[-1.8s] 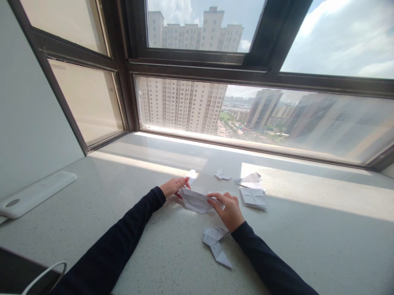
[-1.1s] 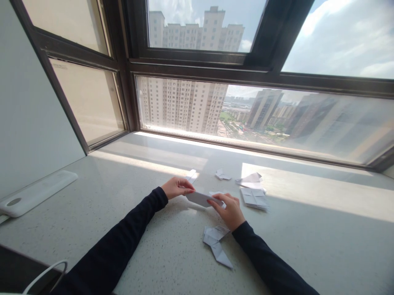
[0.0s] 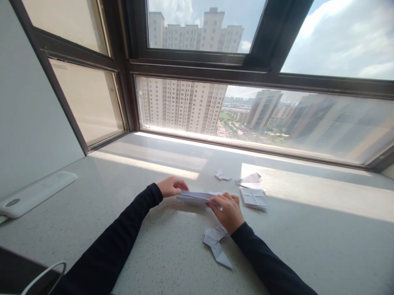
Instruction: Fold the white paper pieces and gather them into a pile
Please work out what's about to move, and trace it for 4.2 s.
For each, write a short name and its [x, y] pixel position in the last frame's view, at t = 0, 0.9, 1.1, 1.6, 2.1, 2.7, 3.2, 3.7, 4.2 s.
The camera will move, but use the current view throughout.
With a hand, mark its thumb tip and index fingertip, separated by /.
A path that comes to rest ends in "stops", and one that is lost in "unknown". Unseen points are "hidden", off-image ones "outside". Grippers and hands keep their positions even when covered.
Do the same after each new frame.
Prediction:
long boat-shaped folded white paper: [197, 198] [202, 199] [203, 201] [259, 216] [256, 214] [262, 215] stops
winged folded white paper: [216, 245] [216, 245] [216, 245] [216, 245] [216, 245] [196, 190] [194, 186] [196, 186] [203, 187]
winged folded white paper: [216, 196] [216, 196] [216, 196] [216, 196] [216, 196] [211, 198] [207, 209] [216, 185] [217, 181]
left hand: [182, 191]/[189, 193] [200, 202]/[192, 199] [202, 202]/[193, 198] [203, 196]/[193, 202] [218, 228]/[204, 218] [203, 194]/[197, 192] [195, 183]/[194, 182] [196, 187]/[195, 181] [206, 198]/[205, 182]
right hand: [208, 204]/[208, 204] [208, 203]/[207, 203] [212, 201]/[211, 202] [274, 217]/[276, 224] [270, 213]/[275, 214] [213, 201]/[218, 194] [203, 210]/[206, 198] [215, 193]/[213, 189] [211, 195]/[215, 194]

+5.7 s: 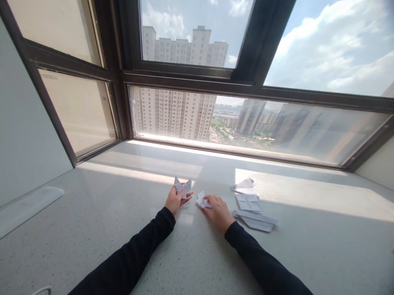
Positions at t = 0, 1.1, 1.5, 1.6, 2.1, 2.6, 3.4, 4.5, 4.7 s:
winged folded white paper: [183, 188] [186, 192] [188, 194] [186, 193] [196, 204] [199, 198] [203, 206] [261, 239] [262, 240]
left hand: [186, 190]/[184, 185] [189, 197]/[188, 189] [189, 198]/[189, 190] [189, 198]/[189, 190] [198, 216]/[207, 204] [199, 201]/[203, 195] [205, 210]/[205, 206] [206, 210]/[206, 218] [205, 208]/[204, 218]
right hand: [205, 208]/[204, 200] [214, 202]/[211, 204] [207, 207]/[207, 200] [211, 204]/[208, 201] [206, 210]/[196, 204] [212, 203]/[209, 189] [205, 208]/[204, 211] [269, 240]/[275, 235] [272, 231]/[282, 227]

